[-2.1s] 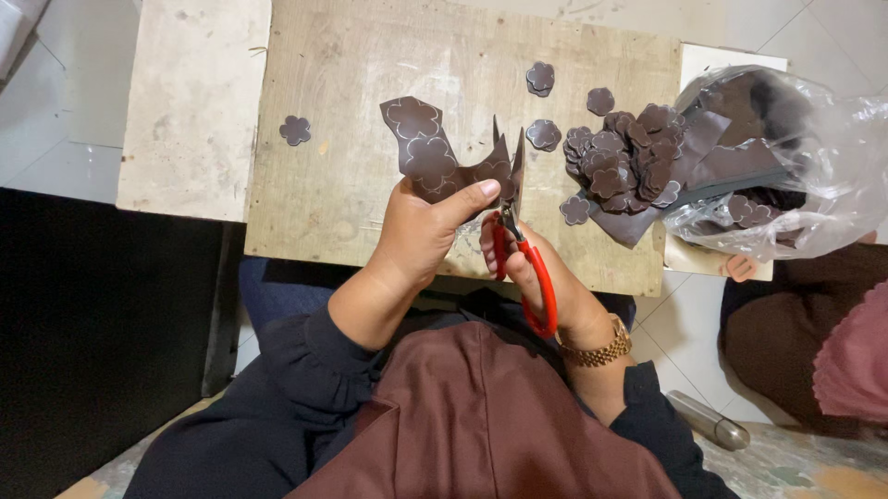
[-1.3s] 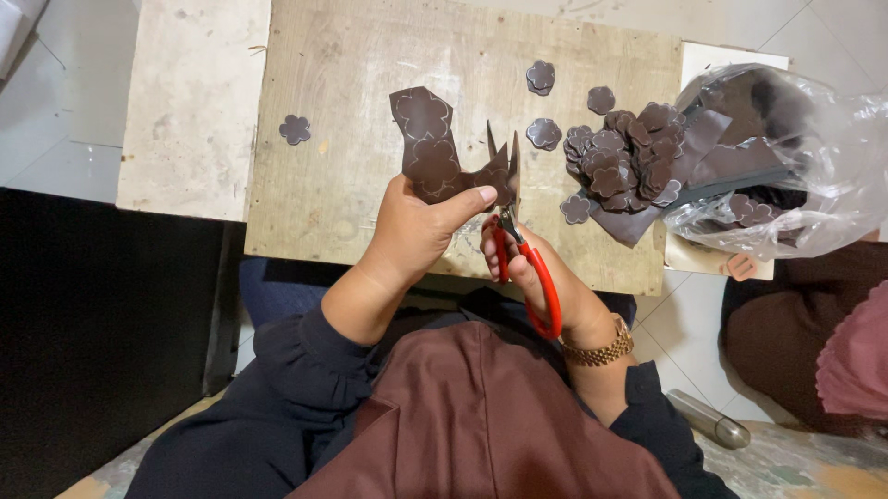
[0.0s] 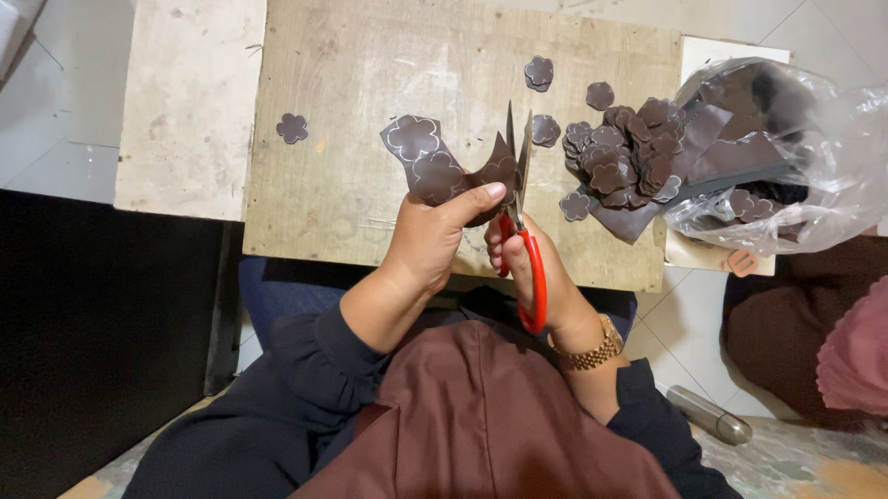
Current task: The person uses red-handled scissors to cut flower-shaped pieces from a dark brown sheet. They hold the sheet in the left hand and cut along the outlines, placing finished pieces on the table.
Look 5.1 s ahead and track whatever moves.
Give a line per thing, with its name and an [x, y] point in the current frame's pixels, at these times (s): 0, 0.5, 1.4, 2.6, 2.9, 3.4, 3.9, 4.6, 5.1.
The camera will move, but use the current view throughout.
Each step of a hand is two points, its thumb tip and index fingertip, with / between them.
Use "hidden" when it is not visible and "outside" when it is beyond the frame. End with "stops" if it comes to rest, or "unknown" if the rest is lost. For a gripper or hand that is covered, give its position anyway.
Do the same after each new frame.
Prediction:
large red-handled scissors: [513, 215] [509, 215] [509, 205] [667, 30] [624, 47] [512, 165] [510, 180] [513, 171] [516, 167]
dark brown sheet with flower outlines: [445, 171] [440, 169] [439, 164] [474, 52] outside [453, 47] [444, 60] [460, 65] [463, 67]
left hand: [494, 190]/[496, 184] [488, 179]/[492, 182] [487, 171]/[488, 167] [458, 97]/[481, 74] [482, 48]/[498, 29] [478, 99]/[482, 84] [472, 108]/[473, 92] [489, 116]/[491, 103] [496, 115]/[496, 104]
right hand: [513, 241]/[490, 242] [517, 255]/[481, 244] [511, 223]/[491, 242] [535, 78]/[577, 66] [526, 99]/[549, 106] [464, 205]/[482, 192] [465, 218]/[479, 199] [507, 202]/[483, 187] [511, 193]/[482, 188]

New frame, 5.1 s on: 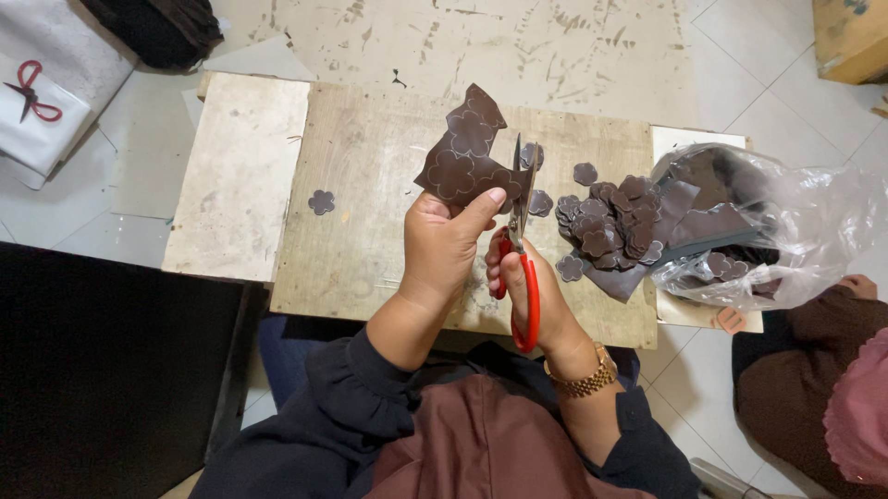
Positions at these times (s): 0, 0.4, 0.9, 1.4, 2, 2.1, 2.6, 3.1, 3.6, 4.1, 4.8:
large red-handled scissors: [515, 234] [514, 238] [513, 237] [513, 239] [508, 245] [509, 243] [510, 248] [513, 243] [509, 247] [504, 250] [510, 244]
dark brown sheet with flower outlines: [468, 155] [467, 155] [465, 151] [466, 151] [470, 149] [471, 150] [475, 160] [479, 156] [474, 162] [484, 163] [487, 153]
left hand: [496, 192]/[496, 184] [492, 193]/[494, 184] [490, 192]/[490, 180] [484, 192]/[482, 174] [480, 189]/[479, 168] [487, 191]/[485, 171] [490, 199]/[493, 178] [492, 197]/[495, 173] [487, 194]/[489, 161] [487, 202]/[489, 133] [496, 198]/[493, 160]
right hand: [511, 257]/[486, 253] [516, 258]/[493, 266] [517, 258]/[495, 269] [516, 262]/[498, 278] [508, 265]/[499, 284] [508, 267]/[497, 282] [514, 274]/[486, 275] [523, 269]/[493, 276] [519, 275]/[490, 280] [514, 283]/[482, 286] [514, 274]/[483, 271]

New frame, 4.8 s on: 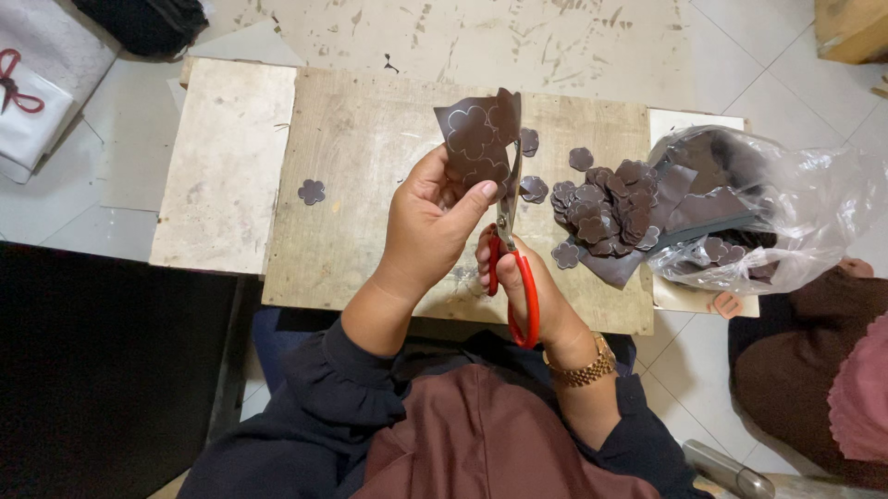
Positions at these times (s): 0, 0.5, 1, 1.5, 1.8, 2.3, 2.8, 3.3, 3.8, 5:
dark brown sheet with flower outlines: [480, 139] [482, 137] [486, 137] [496, 137] [499, 137] [505, 143] [507, 146] [487, 151] stops
left hand: [490, 185]/[486, 145] [484, 186]/[480, 147] [482, 184]/[478, 146] [476, 181]/[468, 139] [475, 180]/[466, 136] [482, 185]/[466, 138] [482, 188]/[472, 158] [488, 202]/[490, 178] [488, 200]/[492, 176] [494, 199]/[498, 191]
right hand: [509, 262]/[478, 260] [511, 262]/[487, 268] [512, 264]/[491, 274] [511, 265]/[487, 271] [510, 261]/[487, 270] [510, 269]/[486, 273] [511, 272]/[480, 266] [517, 274]/[480, 264] [516, 276]/[482, 268] [521, 272]/[488, 268]

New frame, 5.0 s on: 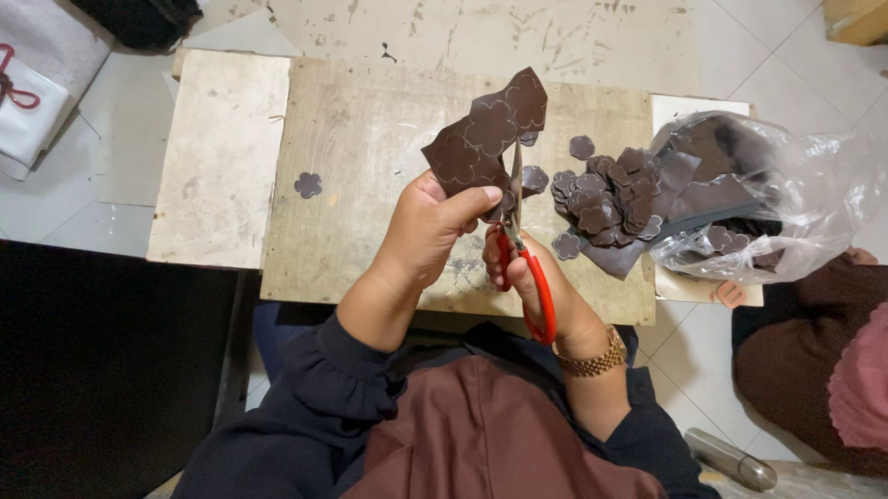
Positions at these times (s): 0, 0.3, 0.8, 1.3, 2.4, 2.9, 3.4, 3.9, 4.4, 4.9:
left hand: [493, 190]/[496, 181] [496, 191]/[499, 185] [495, 189]/[493, 179] [485, 183]/[483, 176] [472, 174]/[477, 169] [469, 174]/[474, 165] [476, 183]/[482, 172] [473, 185]/[479, 174] [465, 185]/[470, 176] [468, 169]/[462, 171]
right hand: [521, 264]/[487, 260] [518, 258]/[487, 245] [516, 247]/[487, 247] [514, 244]/[492, 260] [501, 247]/[493, 269] [503, 247]/[493, 272] [505, 250]/[481, 263] [506, 252]/[488, 273] [503, 254]/[493, 278] [499, 249]/[490, 273]

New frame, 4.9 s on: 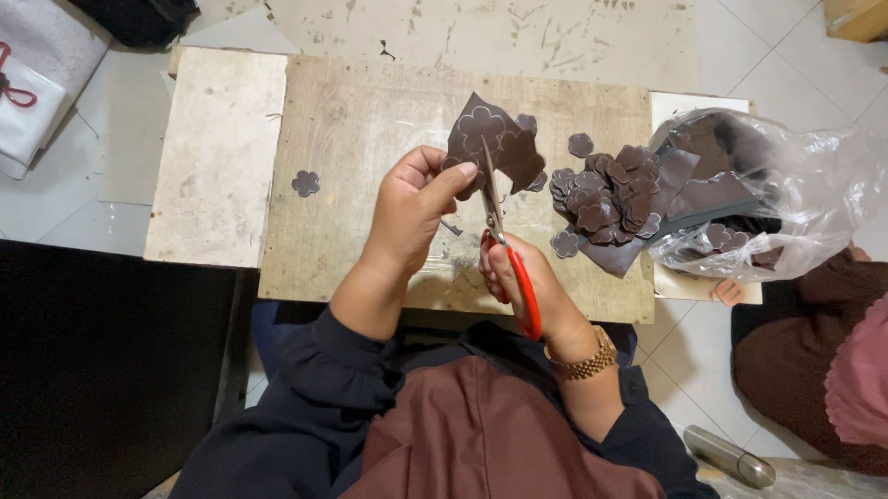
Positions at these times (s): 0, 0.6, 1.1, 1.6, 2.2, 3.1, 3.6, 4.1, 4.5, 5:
dark brown sheet with flower outlines: [491, 144] [499, 148] [502, 148] [508, 152] [514, 156] [514, 165] [514, 169] [516, 174] stops
left hand: [466, 167]/[460, 169] [485, 183]/[484, 193] [483, 183]/[485, 192] [473, 175]/[482, 191] [490, 183]/[502, 190] [482, 185]/[498, 183] [478, 183]/[495, 185] [478, 184]/[493, 184] [475, 180]/[489, 186] [477, 182]/[484, 193]
right hand: [497, 247]/[488, 271] [506, 252]/[489, 264] [509, 247]/[493, 268] [506, 253]/[487, 267] [512, 251]/[482, 255] [511, 253]/[487, 263] stops

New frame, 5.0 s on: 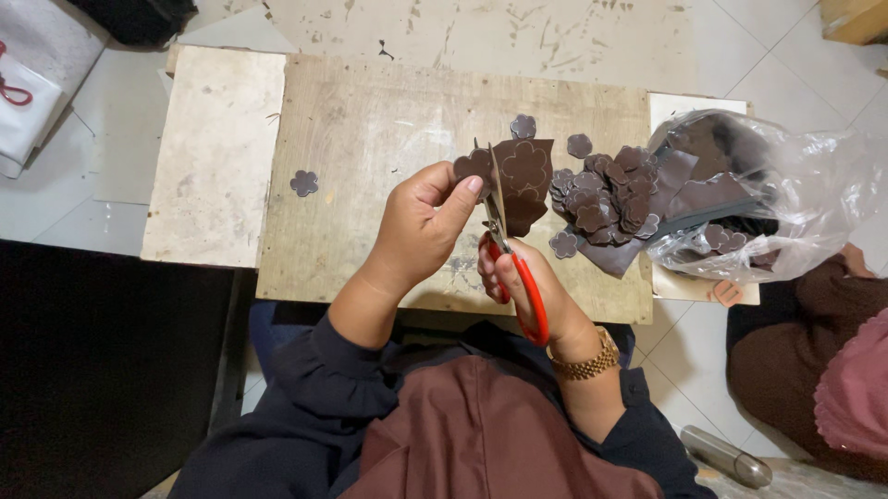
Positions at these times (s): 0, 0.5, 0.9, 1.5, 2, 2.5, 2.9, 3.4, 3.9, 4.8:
left hand: [476, 182]/[483, 194] [478, 187]/[479, 203] [477, 187]/[469, 211] [473, 185]/[473, 190] [480, 183]/[478, 184] [479, 196]/[472, 195] stops

